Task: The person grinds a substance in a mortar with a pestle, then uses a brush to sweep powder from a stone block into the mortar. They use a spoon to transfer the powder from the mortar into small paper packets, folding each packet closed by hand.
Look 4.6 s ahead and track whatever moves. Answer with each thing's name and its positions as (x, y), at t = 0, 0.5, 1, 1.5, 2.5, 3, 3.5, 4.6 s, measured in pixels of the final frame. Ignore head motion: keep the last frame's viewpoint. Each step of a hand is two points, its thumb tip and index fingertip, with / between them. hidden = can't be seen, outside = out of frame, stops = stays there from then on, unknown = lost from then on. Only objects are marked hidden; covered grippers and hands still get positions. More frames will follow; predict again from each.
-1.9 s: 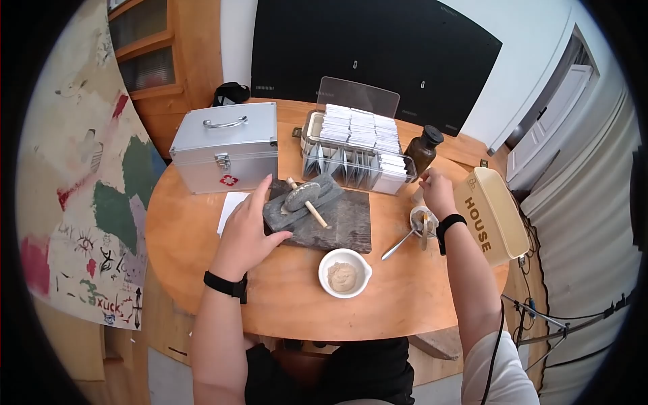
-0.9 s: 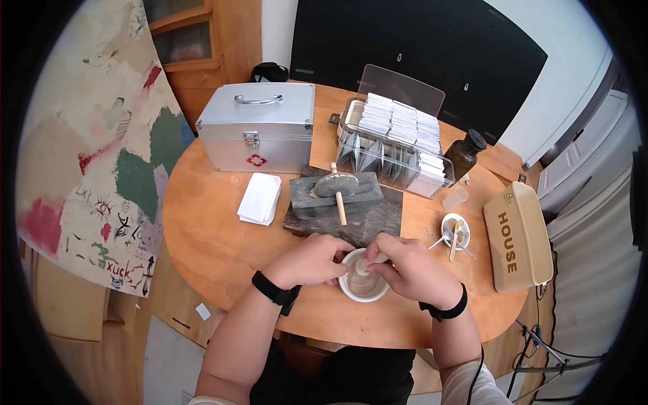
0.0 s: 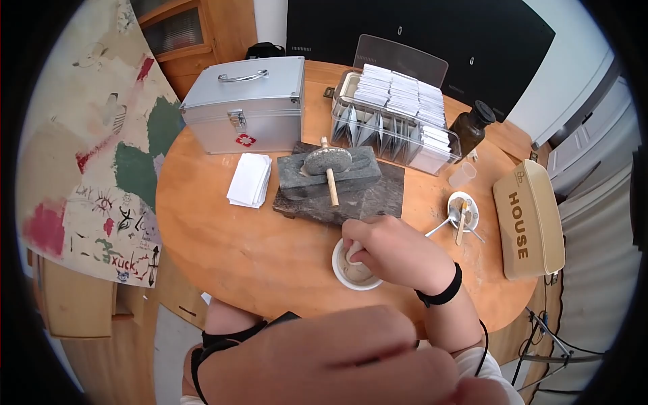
white ceramic mortar: (356, 264) (356, 270) (338, 259) (340, 258) (352, 253) (381, 208) stops
white ceramic pestle: (355, 249) (346, 255) (346, 260) (351, 252) (397, 222) (396, 187) (383, 198) (396, 198)
left hand: (382, 310)/(417, 289) (340, 259)/(336, 259) (324, 248)/(335, 247) (326, 251)/(339, 243) (334, 248)/(342, 246) (372, 227)/(357, 208) (376, 236)/(360, 206) (306, 187)/(293, 130)
right hand: (358, 254)/(357, 246) (348, 253)/(349, 242) (348, 268)/(347, 256) (352, 261)/(348, 251) (398, 234)/(398, 221) (391, 189)/(401, 176) (382, 199)/(393, 183) (394, 198)/(401, 186)

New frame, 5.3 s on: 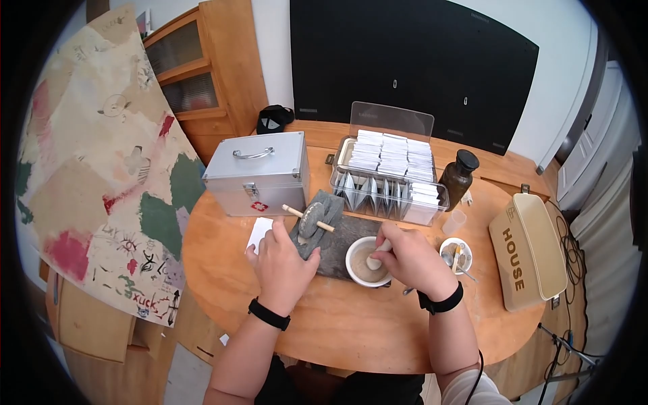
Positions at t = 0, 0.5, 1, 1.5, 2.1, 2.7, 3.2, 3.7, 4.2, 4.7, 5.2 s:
white ceramic pestle: (381, 253) (376, 257) (376, 245) (370, 250) (375, 254) (367, 258) (377, 258) (381, 251) (370, 258) (378, 256) (370, 252)
left hand: (314, 254)/(285, 220) (368, 289)/(355, 258) (364, 290)/(350, 262) stops
right hand: (376, 254)/(385, 244) (372, 259)/(377, 247) (370, 252)/(378, 240) (366, 255)/(375, 243) (371, 257)/(379, 245) (364, 261)/(372, 248) (370, 261)/(378, 249) (376, 259)/(384, 247) (365, 260)/(373, 250) (374, 257)/(383, 249) (367, 253)/(377, 243)

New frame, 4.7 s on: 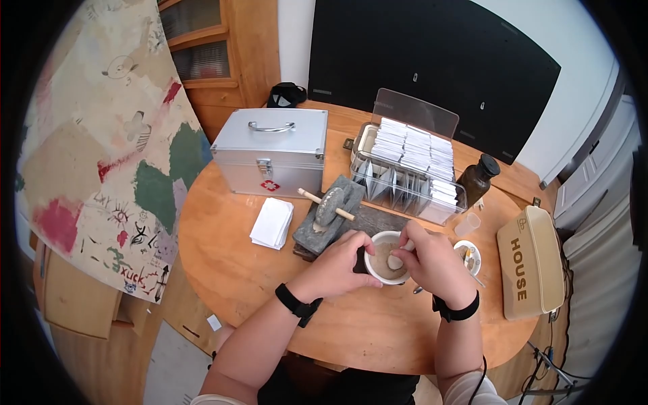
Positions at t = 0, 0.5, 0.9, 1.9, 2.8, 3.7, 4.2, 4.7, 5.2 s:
right hand: (399, 254)/(409, 246) (393, 249)/(404, 240) (386, 261)/(397, 249) (399, 243)/(410, 235) (390, 245)/(401, 235) (396, 252)/(407, 241) (395, 248)/(407, 236) (388, 253)/(401, 240) (386, 259)/(400, 245)

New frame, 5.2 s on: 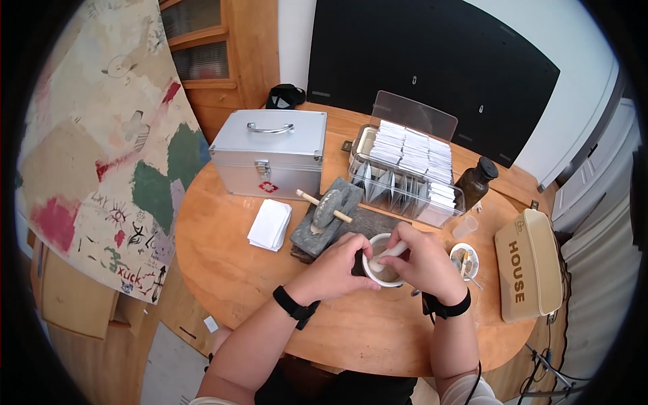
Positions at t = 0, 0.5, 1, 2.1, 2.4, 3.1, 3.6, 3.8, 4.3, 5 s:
white ceramic pestle: (389, 255) (397, 260) (400, 259) (394, 246) (405, 251) (389, 253) (392, 259) (403, 245) (398, 242) (397, 257)
right hand: (384, 261)/(398, 247) (389, 264)/(403, 250) (393, 263)/(406, 249) (389, 251)/(403, 239) (395, 258)/(408, 245) (384, 256)/(398, 242) (386, 262)/(398, 248) (395, 249)/(408, 238) (391, 247)/(405, 235) (389, 260)/(401, 248)

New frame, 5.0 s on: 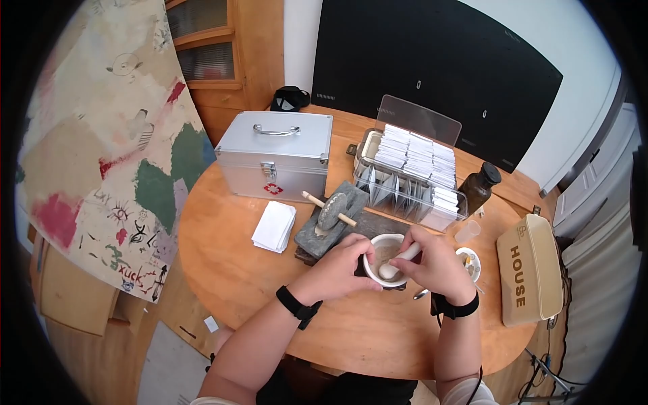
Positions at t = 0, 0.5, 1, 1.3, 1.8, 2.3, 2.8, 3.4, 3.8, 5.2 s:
white ceramic pestle: (401, 260) (404, 255) (405, 251) (392, 259) (393, 257) (394, 258) (397, 260) (402, 246) stops
right hand: (393, 263)/(405, 251) (396, 258)/(409, 246) (396, 256)/(410, 246) (388, 261)/(401, 248) (388, 261)/(401, 248) (388, 261)/(400, 250) (391, 260)/(404, 249) (393, 250)/(408, 242) stops

